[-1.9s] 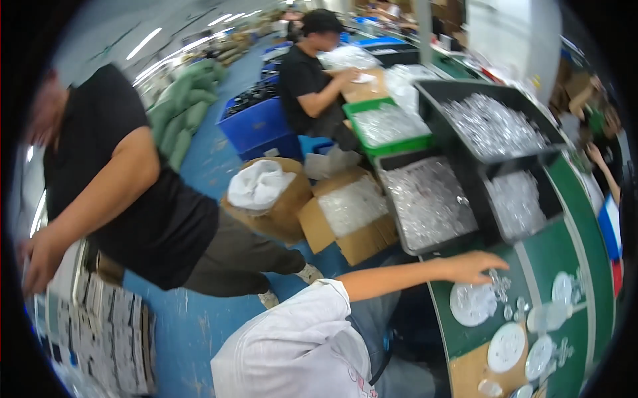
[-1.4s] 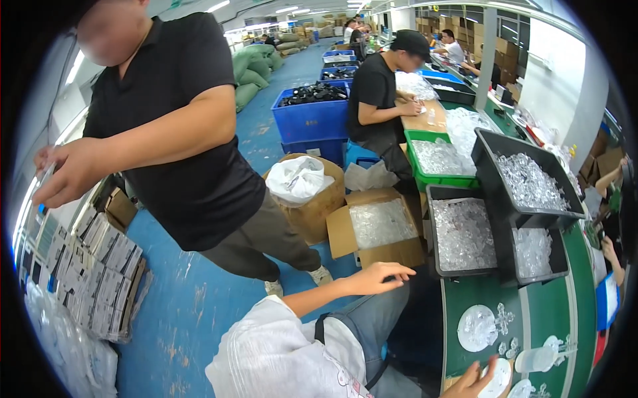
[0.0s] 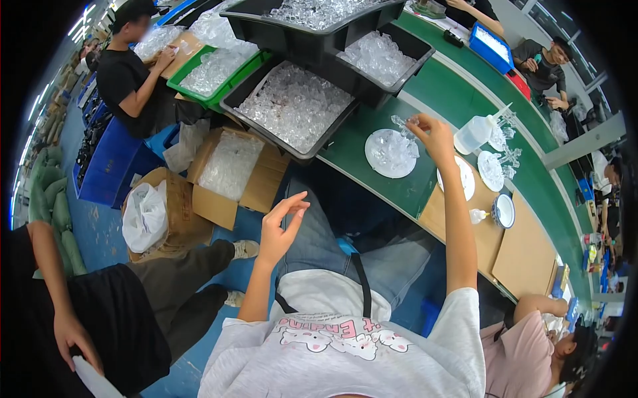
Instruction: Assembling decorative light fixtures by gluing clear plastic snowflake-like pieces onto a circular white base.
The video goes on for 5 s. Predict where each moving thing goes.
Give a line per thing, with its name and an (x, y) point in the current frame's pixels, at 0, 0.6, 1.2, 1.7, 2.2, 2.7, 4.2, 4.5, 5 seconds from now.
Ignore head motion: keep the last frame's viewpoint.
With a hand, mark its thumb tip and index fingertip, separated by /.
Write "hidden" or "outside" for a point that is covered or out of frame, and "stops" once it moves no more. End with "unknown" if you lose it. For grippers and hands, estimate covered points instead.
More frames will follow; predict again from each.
white base with assembled clear cross ornament: (393, 149) (393, 149) (393, 149) (393, 149) (393, 149) (393, 149) (414, 122) (426, 104) (433, 90)
left hand: (301, 211)/(304, 193) (314, 214)/(318, 197) stops
right hand: (408, 126)/(413, 121) (416, 183)/(421, 173) (375, 203)/(397, 162) (388, 200)/(412, 161) (391, 200)/(410, 167) (389, 206)/(401, 180) (428, 105)/(431, 100) (436, 88)/(440, 83) (439, 74)/(442, 69)

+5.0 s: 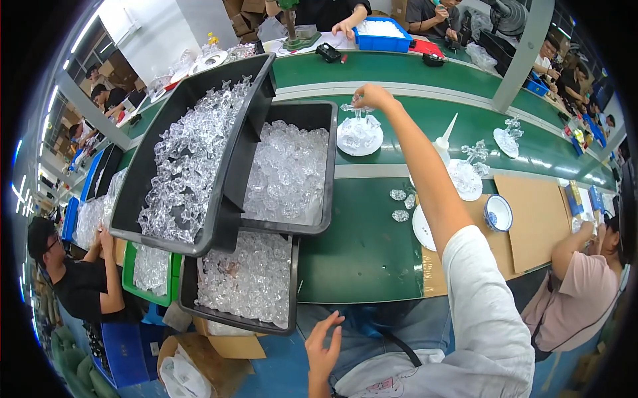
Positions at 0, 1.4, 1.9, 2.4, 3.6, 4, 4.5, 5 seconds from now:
white base with assembled clear cross ornament: (359, 132) (468, 147) stops
round white base with holes: hidden hidden hidden hidden hidden (186, 349) (183, 352) (288, 357)
left hand: (339, 328)/(336, 312) (281, 376)/(270, 369) (226, 371)/(221, 368) (214, 353)/(212, 352) (200, 354)/(199, 355) (192, 346)/(193, 347) (187, 365)/(179, 368) (285, 373)/(274, 355)
right hand: (354, 110)/(354, 101) outside (310, 351)/(311, 352) (311, 319)/(312, 315) (311, 312)/(311, 307) (315, 306)/(317, 304) (307, 327)/(305, 324) (315, 357)/(312, 347)

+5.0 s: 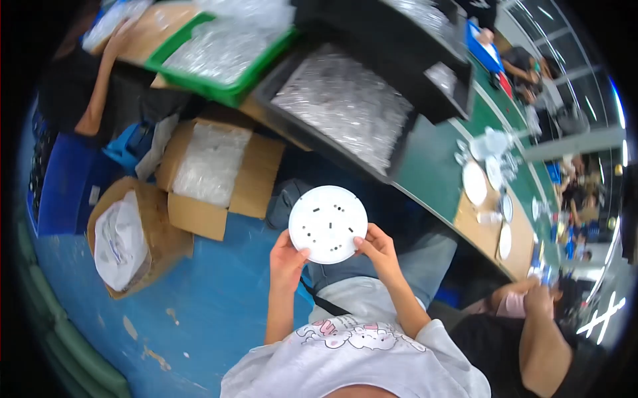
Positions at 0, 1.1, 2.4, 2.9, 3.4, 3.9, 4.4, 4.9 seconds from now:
round white base with holes: (328, 225) (430, 194) (440, 186) stops
clear plastic cross: hidden hidden hidden hidden hidden (204, 194) (462, 240) (464, 235)
left hand: (306, 247)/(297, 222) (412, 197)/(414, 169) (230, 197)/(225, 190) (225, 190)/(222, 183) (217, 190)/(211, 187) (199, 195)/(197, 188) (466, 231)/(469, 217) (471, 215)/(474, 208)
right hand: (356, 236)/(352, 225) (439, 207)/(441, 200) (457, 218)/(459, 210) (473, 231)/(476, 227) (461, 241)/(464, 236) (465, 267)/(468, 261) (462, 254)/(460, 241) (461, 253)/(460, 242)

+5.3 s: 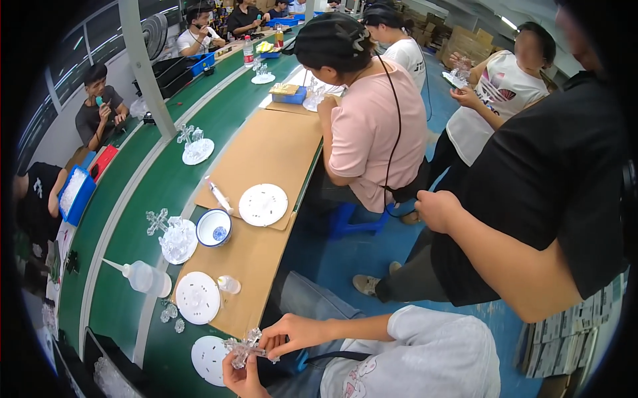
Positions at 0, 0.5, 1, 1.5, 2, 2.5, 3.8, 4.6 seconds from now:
clear plastic cross: (250, 349) (261, 360) (237, 356) (223, 353) (241, 362) (253, 365) (253, 371) (184, 340)
left hand: (250, 356)/(235, 349) (270, 367)/(260, 363) (262, 385)/(252, 377) (258, 381)/(248, 375) (260, 378)/(255, 377) (270, 377)/(265, 375) (274, 381)/(267, 379) (249, 373)/(235, 370)
right hand: (272, 357)/(261, 350) (269, 351)/(258, 345) (225, 349)/(216, 343) (207, 346)/(199, 341) (238, 370)/(224, 366) (249, 370)/(236, 367) (248, 376)/(237, 368) (191, 342)/(185, 333)

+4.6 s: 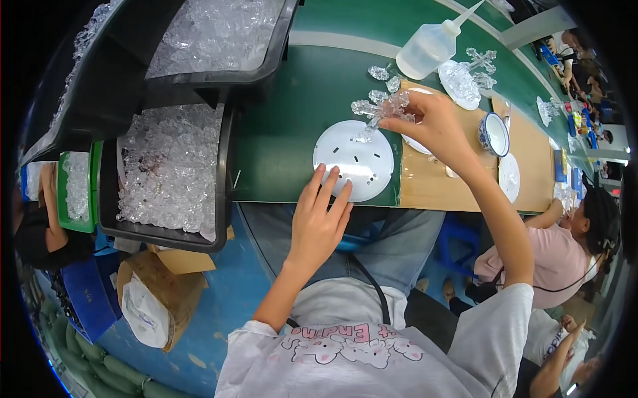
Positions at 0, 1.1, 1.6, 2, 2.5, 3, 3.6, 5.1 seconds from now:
round white base with holes: (353, 161) (360, 163) stops
clear plastic cross: (381, 110) (370, 124) (366, 126) (364, 124) (363, 127) (360, 126) (364, 130) (363, 144)
left hand: (346, 205)/(346, 187) (375, 129)/(386, 108) (367, 130)/(374, 117) (364, 127)/(365, 114) (363, 130)/(364, 118) (358, 130)/(359, 120) (364, 136)/(363, 124) (325, 171)/(324, 149)
right hand: (385, 123)/(390, 111) (368, 134)/(367, 113) (410, 160)/(416, 138) (474, 203)/(480, 196) (470, 208)/(476, 201) (355, 218)/(355, 207) (372, 206)/(379, 203) (462, 221)/(482, 216)

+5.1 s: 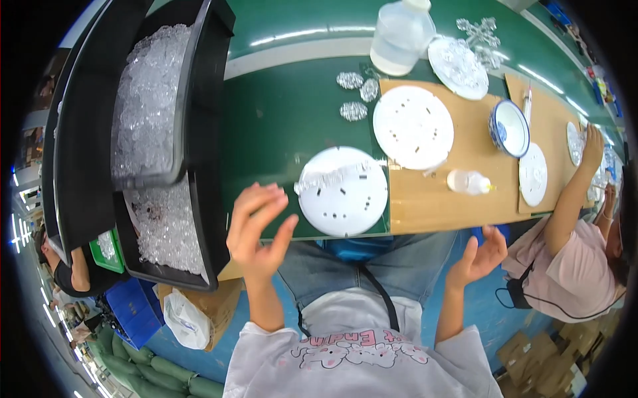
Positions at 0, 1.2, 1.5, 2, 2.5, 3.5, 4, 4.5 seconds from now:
clear plastic cross: (332, 179) (338, 193) (330, 187) (319, 179) (324, 164) (334, 153) (331, 148) (332, 148)
left hand: (295, 214)/(284, 197) (326, 210)/(334, 182) (320, 192)/(324, 175) (323, 182)/(321, 169) (328, 171)/(320, 162) (336, 169)/(321, 160) (334, 169)/(323, 156) (334, 169)/(324, 155)
right hand: (471, 237)/(495, 231) (491, 235)/(501, 224) (496, 244)/(506, 234) (496, 257)/(505, 248) (471, 216)/(497, 203) (456, 177)/(478, 164) stops

